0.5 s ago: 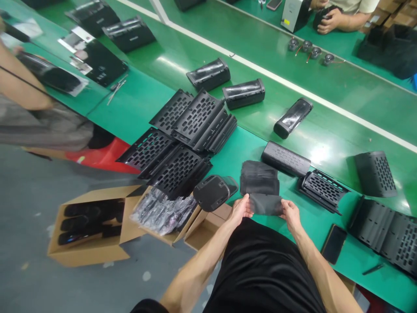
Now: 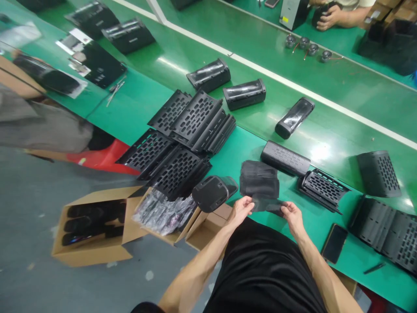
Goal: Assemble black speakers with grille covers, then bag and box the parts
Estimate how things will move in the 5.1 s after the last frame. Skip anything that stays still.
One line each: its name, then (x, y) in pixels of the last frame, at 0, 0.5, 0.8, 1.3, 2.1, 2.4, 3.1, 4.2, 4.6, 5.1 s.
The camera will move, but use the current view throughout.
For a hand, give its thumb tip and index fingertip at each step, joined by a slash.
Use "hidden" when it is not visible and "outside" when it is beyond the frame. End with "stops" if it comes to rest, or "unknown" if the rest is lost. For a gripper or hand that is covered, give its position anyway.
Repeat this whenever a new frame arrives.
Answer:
black mesh cloth sheet: (267, 205) (271, 212) (284, 212) (326, 191) (325, 204) (315, 212) (313, 211) (309, 209) (310, 206) (301, 211)
black perforated grille cover: (324, 189) (324, 189) (324, 189) (328, 193) (330, 206) (320, 213) (318, 212) (315, 209) (316, 205) (306, 209)
left hand: (255, 203)/(253, 205) (252, 208)/(257, 211) (267, 208)/(269, 210) (311, 182)/(309, 184) (314, 189)/(305, 191) (305, 206)/(302, 197) (302, 198)/(299, 196) (298, 195)/(297, 195) (298, 189)/(296, 189) (299, 181)/(305, 203)
right hand: (281, 204)/(282, 206) (289, 213)/(288, 216) (303, 217)/(301, 218) (341, 194)/(342, 199) (351, 207)/(349, 208) (337, 212)/(335, 208) (339, 211)/(333, 208) (333, 211)/(331, 205) (338, 209)/(332, 202) (332, 193)/(320, 190)

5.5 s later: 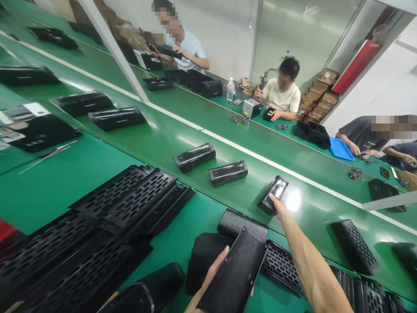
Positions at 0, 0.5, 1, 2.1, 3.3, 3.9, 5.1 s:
black perforated grille cover: (236, 273) (235, 265) (260, 285) (294, 241) (285, 292) (285, 295) outside
black speaker body: (274, 194) (321, 235) outside (282, 290) (300, 289) (295, 297) outside
left hand: (231, 244)/(253, 273) (221, 243)/(256, 253) (247, 302)/(274, 266) (261, 290)/(276, 239) outside/(268, 230) outside/(262, 243) (259, 288)/(258, 270)
right hand: (271, 193)/(273, 196) (342, 242)/(307, 229) outside/(305, 253) outside/(345, 283) outside/(320, 263) outside/(335, 272) outside/(309, 312)

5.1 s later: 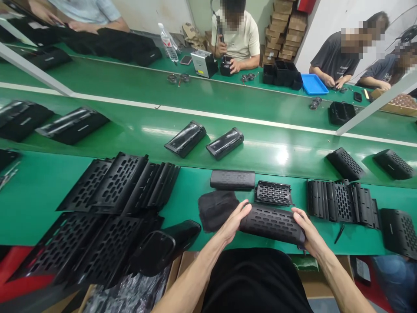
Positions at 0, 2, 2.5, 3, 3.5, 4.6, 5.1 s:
black perforated grille cover: (272, 223) (302, 150) stops
black speaker body: (272, 226) (300, 151) stops
black mesh cloth sheet: hidden (220, 207) (223, 208) (254, 220) (271, 215) (274, 200) (276, 206)
black perforated grille cover: (273, 193) (273, 193) (273, 193) (273, 193) (273, 193) (275, 196) (278, 203)
left hand: (250, 207)/(251, 200) (230, 213)/(232, 217) (238, 221)/(239, 226) (253, 211)/(256, 211) (262, 203)/(264, 207) (260, 194)/(256, 195) (263, 197)/(255, 207)
right hand: (293, 213)/(292, 209) (301, 154)/(303, 154) (237, 215)/(243, 216) (262, 219)/(260, 218) (282, 207)/(281, 211) (290, 192)/(290, 193) (295, 196)/(294, 198)

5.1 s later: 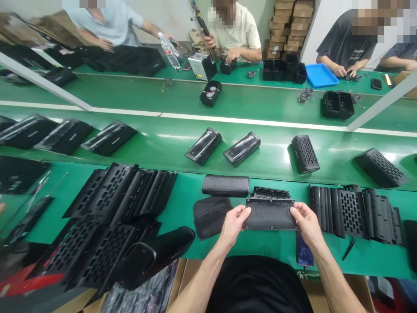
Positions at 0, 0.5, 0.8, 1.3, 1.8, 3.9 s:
black mesh cloth sheet: (270, 216) (270, 217) (270, 217) (269, 216) (266, 215) (245, 207)
black perforated grille cover: (270, 214) (270, 216) (270, 216) (268, 214) (264, 215) (237, 210)
black speaker body: (242, 149) (242, 149) (242, 149) (242, 149) (242, 149) (307, 187)
left hand: (252, 207)/(245, 218) (250, 209)/(246, 219) (251, 213)/(248, 218) (248, 211)/(244, 219) (244, 210)/(241, 219) (220, 200)/(246, 196)
right hand: (290, 207)/(291, 207) (292, 208)/(292, 208) (291, 207)/(291, 207) (290, 206)/(289, 206) (288, 206)/(288, 205) (327, 177)/(302, 167)

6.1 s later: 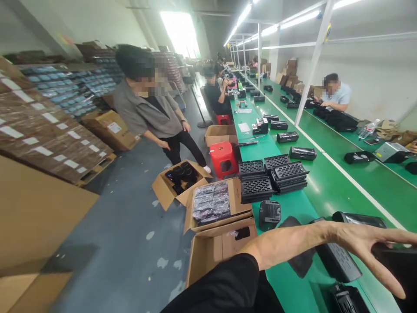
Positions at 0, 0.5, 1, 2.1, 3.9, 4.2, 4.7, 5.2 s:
black speaker body: hidden (395, 275) (387, 310) outside outside outside outside outside

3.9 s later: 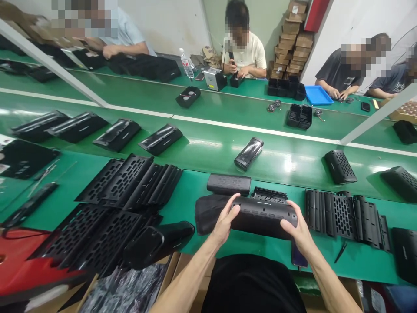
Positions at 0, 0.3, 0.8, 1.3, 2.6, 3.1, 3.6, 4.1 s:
black perforated grille cover: (263, 225) (262, 215) (298, 161) (306, 162) stops
black speaker body: (263, 217) (262, 217) (297, 162) (303, 163) stops
black mesh cloth sheet: hidden hidden (215, 213) (214, 212) (268, 202) (271, 211) (264, 222) (262, 221)
black perforated grille cover: (270, 195) (270, 195) (270, 195) (270, 195) (268, 202) (271, 211) (264, 221) (262, 220)
left hand: (237, 206)/(238, 194) (238, 211)/(237, 193) (227, 214)/(228, 218) (229, 220)/(230, 224) (231, 223)/(233, 223) (245, 208)/(243, 203) (248, 209)/(247, 209) (247, 212)/(247, 207)
right hand: (282, 219)/(286, 202) (283, 224)/(286, 202) (299, 167)/(305, 167) (295, 172)/(302, 171) (284, 200)/(288, 202) (287, 204)/(287, 204) (283, 212)/(285, 211) (280, 211)/(284, 213)

